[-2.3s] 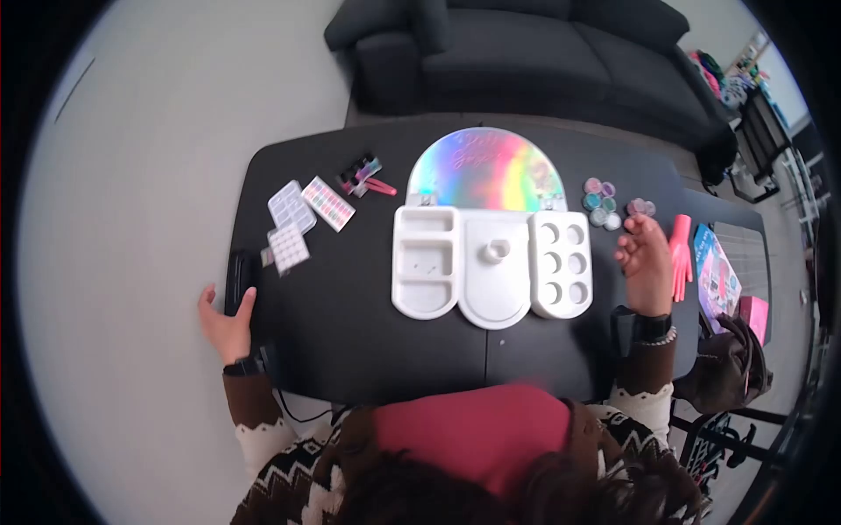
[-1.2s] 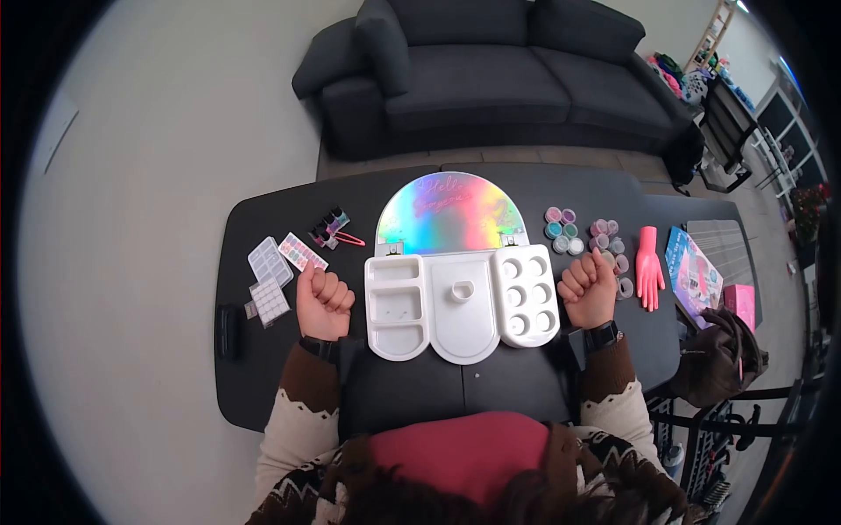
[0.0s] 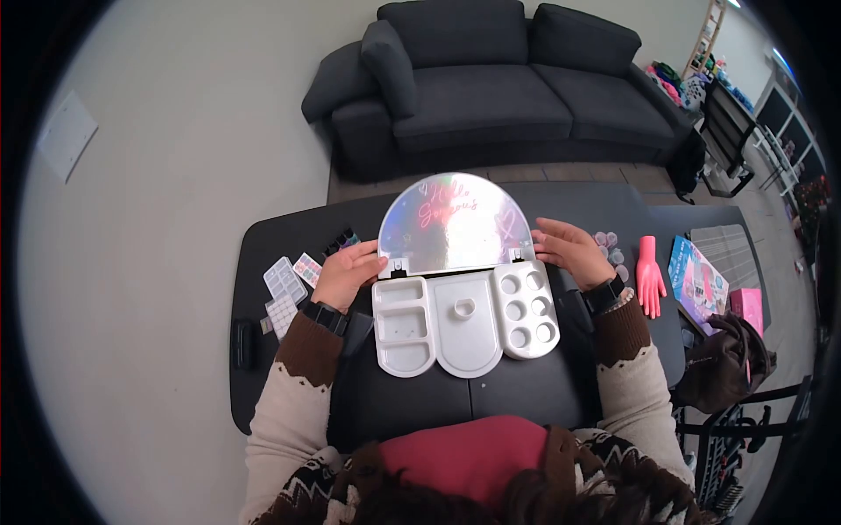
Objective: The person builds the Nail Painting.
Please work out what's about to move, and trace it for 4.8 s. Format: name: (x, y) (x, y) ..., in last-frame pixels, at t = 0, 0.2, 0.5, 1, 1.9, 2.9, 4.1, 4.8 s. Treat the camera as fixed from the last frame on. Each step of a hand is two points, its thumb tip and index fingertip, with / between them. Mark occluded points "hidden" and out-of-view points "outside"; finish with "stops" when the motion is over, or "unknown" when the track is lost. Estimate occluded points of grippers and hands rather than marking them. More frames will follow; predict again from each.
white nail station with holographic lid: (463, 289) (462, 294) (462, 297) (464, 311) (458, 282) stops
pink glitter jar: (553, 230) (553, 230) (553, 230) (553, 230) (555, 230) (496, 244) stops
purple glitter jar: (567, 230) (567, 230) (567, 230) (567, 230) (567, 230) (567, 230) (516, 232) (515, 233)
turquoise glitter jar: (553, 244) (553, 244) (553, 244) (553, 244) (553, 244) hidden hidden (527, 250)
left hand: (384, 255)/(387, 244) (378, 262)/(380, 248) (377, 272)/(383, 264) (381, 283)/(386, 277) (373, 285)/(373, 272) stops
right hand: (541, 230)/(534, 220) (539, 239)/(529, 231) (539, 248)/(533, 242) (535, 258)/(530, 254) (562, 227)/(565, 223) (501, 245)/(504, 239) (517, 235)/(513, 224) (530, 256)/(525, 239)

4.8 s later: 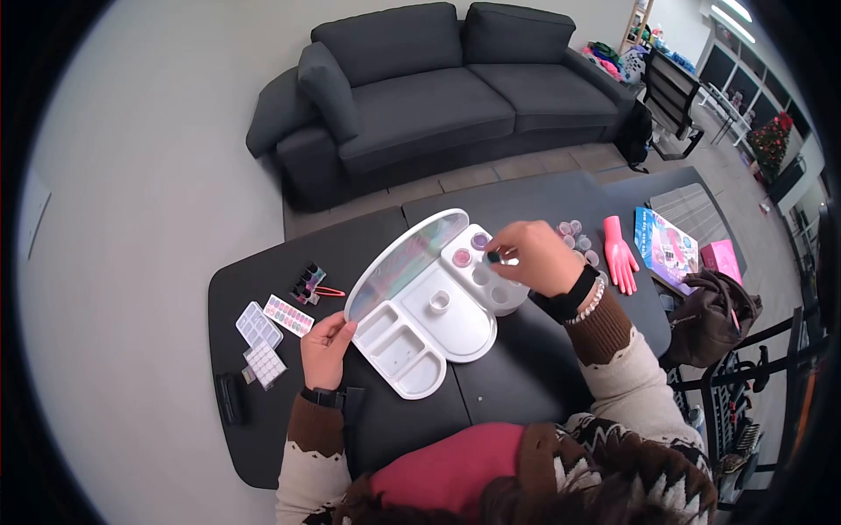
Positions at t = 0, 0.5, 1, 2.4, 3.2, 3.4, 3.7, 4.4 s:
turquoise glitter jar: (494, 256) (481, 272) stops
green glitter jar: (536, 241) (536, 241) (535, 238) (515, 317) stops
silver glitter jar: (531, 258) (531, 258) (531, 258) (524, 272) (488, 345) stops
white glitter jar: (545, 254) (545, 254) (545, 254) (545, 254) (545, 254) (544, 253) (522, 278) (518, 285)
right hand: (498, 262)/(491, 247) (482, 280)/(480, 268) (537, 237)/(533, 230) (535, 270)/(537, 256) (539, 254)/(537, 241) (551, 254)/(548, 242) (528, 276)/(535, 264) (514, 284)/(535, 276)

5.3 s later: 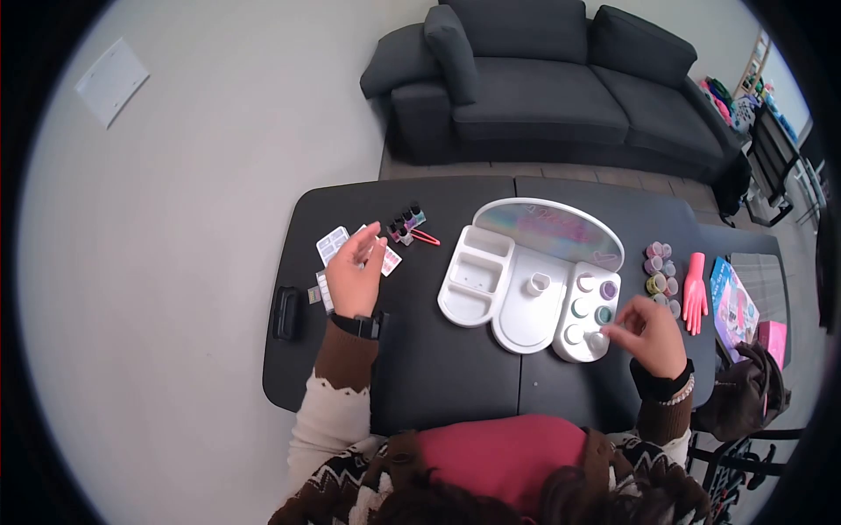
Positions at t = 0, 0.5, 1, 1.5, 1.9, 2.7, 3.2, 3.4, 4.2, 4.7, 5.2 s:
pink nail polish bottle: (396, 231) (381, 230) (453, 290) stops
light pink nail polish bottle: (402, 224) (402, 224) (402, 224) (402, 224) (399, 222) (460, 288) stops
purple nail polish bottle: (410, 219) (410, 219) (410, 219) (410, 219) (410, 219) (410, 219) (410, 219) (410, 219) (410, 219) (407, 211) (470, 292)
left hand: (380, 237)/(376, 221) (374, 231)/(372, 217) (444, 289)/(453, 275) (394, 213)/(383, 198) (403, 218)/(390, 215) (464, 289)/(455, 278) (446, 296)/(444, 276) (445, 295)/(445, 270) (418, 228)/(400, 195) (406, 211)/(394, 204) (470, 293)/(467, 280)
right hand: (608, 329)/(625, 326) (612, 283)/(618, 263) (608, 286)/(611, 266) (605, 287)/(608, 267) stops

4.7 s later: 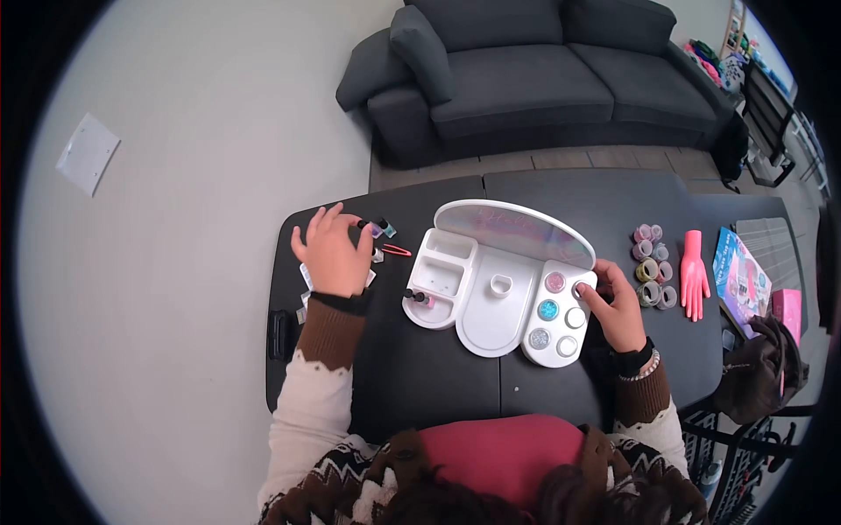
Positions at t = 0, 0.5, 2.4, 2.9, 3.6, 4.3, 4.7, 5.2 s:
purple nail polish bottle: (371, 228) (435, 303) hidden (429, 311) stops
teal nail polish bottle: (386, 227) (386, 227) (444, 305) (442, 312) stops
clear nail polish bottle: (377, 255) (377, 255) (377, 255) (372, 256) (417, 311) (415, 323) stops
pink tweezers: (397, 249) (397, 249) (397, 249) (397, 249) (397, 249) (389, 252) (425, 337) (438, 322)
left hand: (368, 229)/(357, 223) (431, 305)/(426, 293) (442, 306)/(446, 289) (369, 258)/(366, 248) (411, 313)/(411, 302) (380, 257)/(380, 249) (407, 334)/(411, 326) (415, 329)/(392, 285)

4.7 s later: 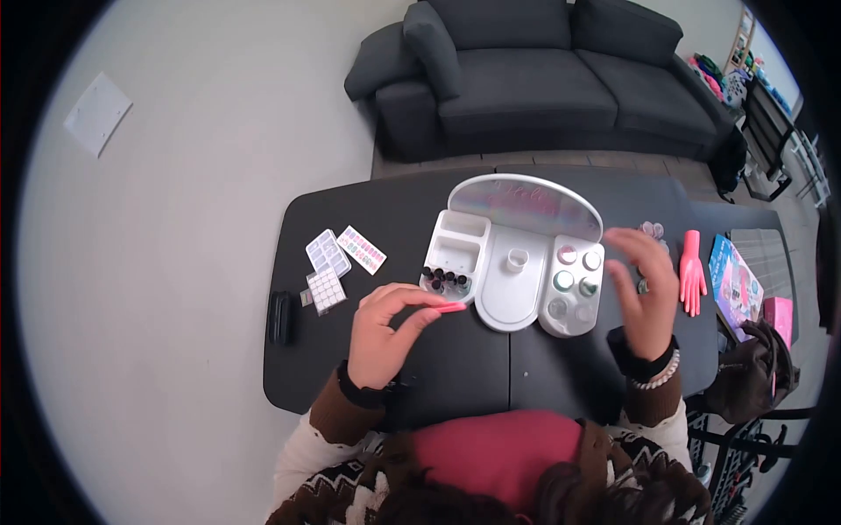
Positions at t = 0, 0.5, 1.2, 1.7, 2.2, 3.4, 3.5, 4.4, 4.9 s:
pink tweezers: (447, 308) (458, 296) (478, 309) stops
clear compartment case: (327, 253) (327, 253) (327, 253) (332, 250) (392, 246) (459, 221) stops
pack of false nails: (326, 290) (326, 290) (326, 290) (326, 290) hidden hidden (337, 301) (395, 285) (466, 235)
left hand: (430, 304)/(434, 296) (433, 303)/(411, 259) (353, 280)/(324, 254) (347, 271)/(316, 219) (413, 280)/(393, 208) (358, 268)/(328, 242) (349, 283)/(318, 256) (408, 302)/(366, 243) (365, 262)/(333, 229)
right hand: (603, 267)/(607, 237) (477, 301)/(485, 296) (497, 300)/(506, 239) (522, 281)/(529, 228) (463, 281)/(458, 241) (481, 220)/(477, 199) (483, 225)/(477, 204) (437, 282)/(445, 260) (480, 236)/(482, 220)

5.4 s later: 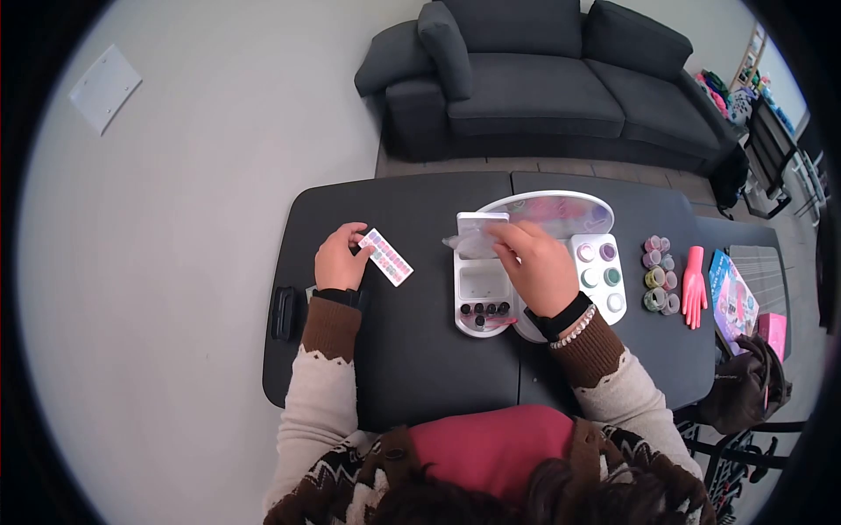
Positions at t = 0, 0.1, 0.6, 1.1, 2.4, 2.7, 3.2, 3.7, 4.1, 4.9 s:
colorful nail sticker sheet: (386, 257) (391, 259) (452, 248) (492, 258) (487, 251) stops
small square packet: (314, 296) (314, 296) (314, 296) hidden (387, 297) (476, 258) hidden hidden hidden hidden
round jar of gold-green glitter: (654, 299) (654, 299) (654, 299) (654, 299) (654, 299) (654, 299) (654, 299) (654, 299) (654, 299) (589, 320)
left hand: (368, 242)/(360, 223) (368, 240)/(364, 227) (421, 240)/(415, 233) (378, 272)/(372, 255) (380, 303)/(370, 294) (465, 259)/(459, 254) (470, 259)/(463, 254) (443, 253)/(442, 247) (588, 377)/(603, 351) (587, 326)/(591, 314)
right hand: (501, 242)/(499, 237) (502, 243)/(502, 242) (504, 249)/(515, 248) (505, 248)/(504, 240) (667, 255)/(656, 257) (663, 257)/(653, 260) (662, 257)/(652, 259) (680, 265)/(683, 262) (656, 308)/(661, 302) (594, 348)/(602, 337)

